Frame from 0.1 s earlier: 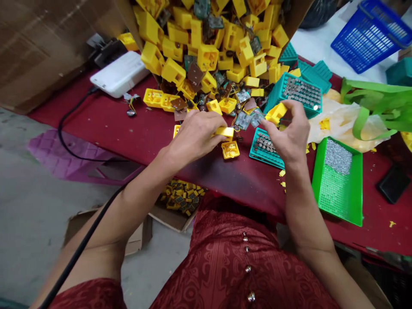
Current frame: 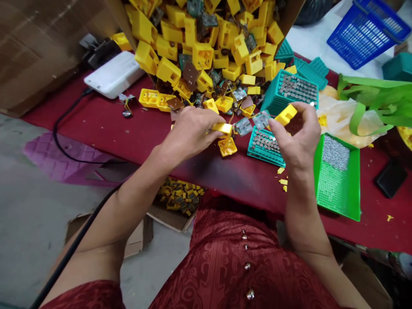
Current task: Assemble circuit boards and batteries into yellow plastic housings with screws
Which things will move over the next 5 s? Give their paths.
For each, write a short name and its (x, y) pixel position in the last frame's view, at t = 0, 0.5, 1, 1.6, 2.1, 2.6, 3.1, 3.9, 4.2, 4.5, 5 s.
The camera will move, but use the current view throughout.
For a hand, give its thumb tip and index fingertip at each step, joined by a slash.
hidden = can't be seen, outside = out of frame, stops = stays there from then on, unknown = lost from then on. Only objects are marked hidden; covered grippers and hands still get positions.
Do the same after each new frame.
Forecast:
yellow plastic housing: (286, 115) (286, 169) (276, 178) (308, 159) (313, 168) (291, 178) (253, 182) (247, 170) (248, 170) (245, 177) (252, 184)
yellow plastic housing: (222, 129) (229, 137) (238, 152) (239, 153) (238, 147) (238, 141) stops
small grey circuit board with wired buzzer: (261, 120) (267, 167) (259, 174) (276, 163) (288, 167) (277, 161) (251, 168) (250, 164) (252, 167) (256, 167) (260, 173)
left hand: (220, 132)/(224, 128) (234, 141)/(233, 136) (236, 161)/(253, 139) (248, 151)/(255, 143) (250, 158)/(253, 151) (257, 155)/(254, 148) (246, 169)/(249, 174) (252, 160)/(248, 163) (252, 159)/(249, 166) (243, 162)/(254, 173) (253, 178)/(256, 179)
right hand: (266, 122)/(282, 106) (278, 168)/(289, 161) (266, 178)/(272, 167) (311, 160)/(301, 141) (321, 169)/(308, 159) (289, 183)/(296, 173) (257, 188)/(263, 180) (264, 168)/(263, 169) (266, 171)/(263, 169) (272, 162)/(269, 161) (278, 181)/(274, 180)

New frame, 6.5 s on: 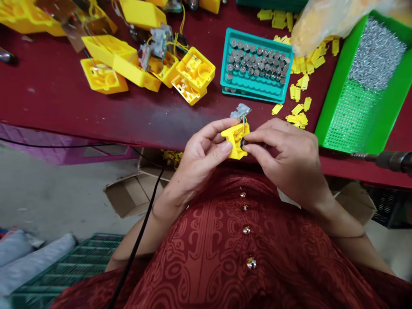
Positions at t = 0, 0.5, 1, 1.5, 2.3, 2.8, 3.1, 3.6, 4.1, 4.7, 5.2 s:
yellow plastic housing: (236, 140) (231, 139) (231, 146) (229, 148) (211, 134) (227, 143) (230, 142) (233, 141) (235, 139) (232, 139) (242, 128)
small grey circuit board with wired buzzer: (240, 112) (251, 117) (251, 120) (249, 127) (209, 150) (226, 160) (233, 143) (235, 142) (234, 144) (232, 140) (242, 128)
left hand: (240, 139)/(237, 122) (251, 139)/(239, 124) (250, 149)/(243, 132) (249, 154)/(240, 135) (215, 143)/(223, 124) (237, 147)/(234, 122) (230, 150)/(238, 120) (243, 152)/(240, 120) (246, 151)/(240, 110) (237, 138)/(235, 118) (247, 127)/(248, 107)
right hand: (246, 142)/(240, 143) (249, 146)/(245, 135) (261, 118)/(252, 110) (260, 101)/(256, 118) (221, 151)/(209, 155) (239, 155)/(226, 160) (241, 139)/(233, 141) (245, 140)/(238, 142) (241, 142)/(236, 146) (244, 137)/(236, 136) unknown

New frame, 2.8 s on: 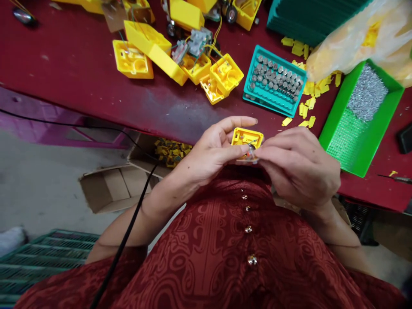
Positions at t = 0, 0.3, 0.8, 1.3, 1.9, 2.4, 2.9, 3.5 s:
grey electric screwdriver: (403, 179) (403, 179) (403, 179) (403, 179) (403, 179) hidden hidden outside
yellow plastic housing: (247, 143) (251, 143) (251, 142) (253, 141) (251, 141) (258, 133) (281, 139) (294, 142)
small grey circuit board with wired buzzer: (248, 158) (254, 144) (256, 143) (255, 145) (252, 142) (258, 133) (281, 139) (294, 142)
left hand: (259, 148)/(255, 125) (252, 149)/(259, 125) (261, 154)/(259, 125) (265, 153)/(260, 116) (258, 140)/(255, 123) (265, 132)/(265, 115) (292, 140)/(286, 124) (306, 142)/(296, 128)
right hand: (259, 155)/(249, 158) (262, 142)/(254, 142) (265, 143)/(260, 143) (262, 144)/(255, 147) (265, 140)/(258, 138) unknown

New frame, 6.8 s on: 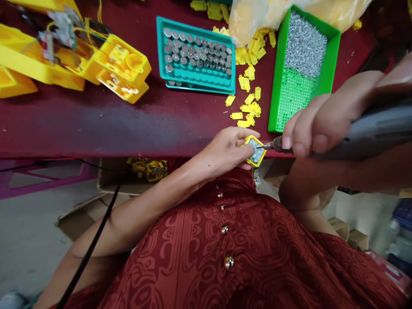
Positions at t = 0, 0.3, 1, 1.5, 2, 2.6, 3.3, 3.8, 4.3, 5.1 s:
grey electric screwdriver: hidden (362, 140) (352, 151) stops
yellow plastic housing: (255, 150) (256, 149) (215, 131) (186, 125) (171, 112) (168, 111) (161, 106) (165, 109) (168, 109) (158, 81)
small grey circuit board with wired buzzer: (255, 151) (256, 149) (214, 132) (177, 120) hidden hidden hidden hidden hidden hidden
silver button battery: hidden hidden hidden hidden hidden hidden hidden hidden (169, 97) (187, 85)
left hand: (256, 154)/(266, 142) (258, 150)/(269, 152) (216, 135)/(219, 115) (199, 129)/(202, 105) (161, 102)/(176, 101) (181, 114)/(178, 98) (166, 110)/(164, 90) (172, 114)/(168, 93) (172, 113)/(167, 91) (164, 97)/(159, 58)

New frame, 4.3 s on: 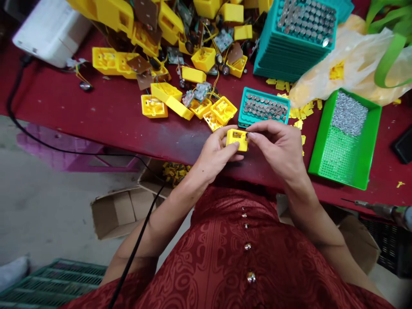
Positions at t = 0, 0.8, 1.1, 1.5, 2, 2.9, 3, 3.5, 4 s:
yellow plastic housing: (237, 140) (236, 122) (229, 121) (225, 120) (242, 144) (246, 154) (247, 151) (248, 147) (247, 141)
silver button battery: (247, 135) (260, 129) (252, 131) (253, 139) (253, 135) hidden hidden hidden hidden
left hand: (241, 143)/(239, 128) (235, 131)/(242, 109) (237, 125)/(230, 105) (228, 119)/(223, 100) (244, 145)/(244, 132) (253, 159)/(253, 142) (254, 156)/(253, 140) (251, 152)/(252, 135) (252, 148)/(251, 131)
right hand: (247, 133)/(243, 134) (260, 131)/(256, 129) (250, 129)/(248, 131) (250, 135)/(255, 137) (255, 134)/(250, 135) (294, 111)/(290, 112) (290, 115)/(288, 117) (282, 115)/(281, 119) (249, 140)/(260, 138)

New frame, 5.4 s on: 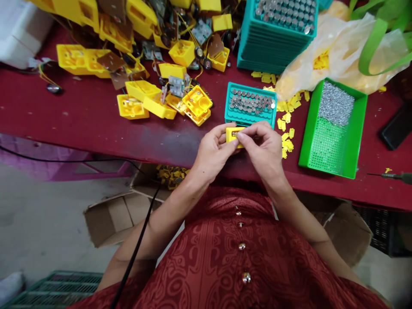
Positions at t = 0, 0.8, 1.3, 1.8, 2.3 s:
yellow plastic housing: (236, 136) (243, 143) (248, 145) (251, 145) (252, 148)
left hand: (242, 140)/(238, 127) (247, 148)/(244, 133) (252, 148)/(250, 136) (256, 148)/(254, 137) (261, 149)/(255, 138)
right hand: (237, 135)/(238, 137) (239, 143)/(256, 137) (257, 142)/(258, 140) (265, 146)/(256, 147) (263, 146)/(261, 146)

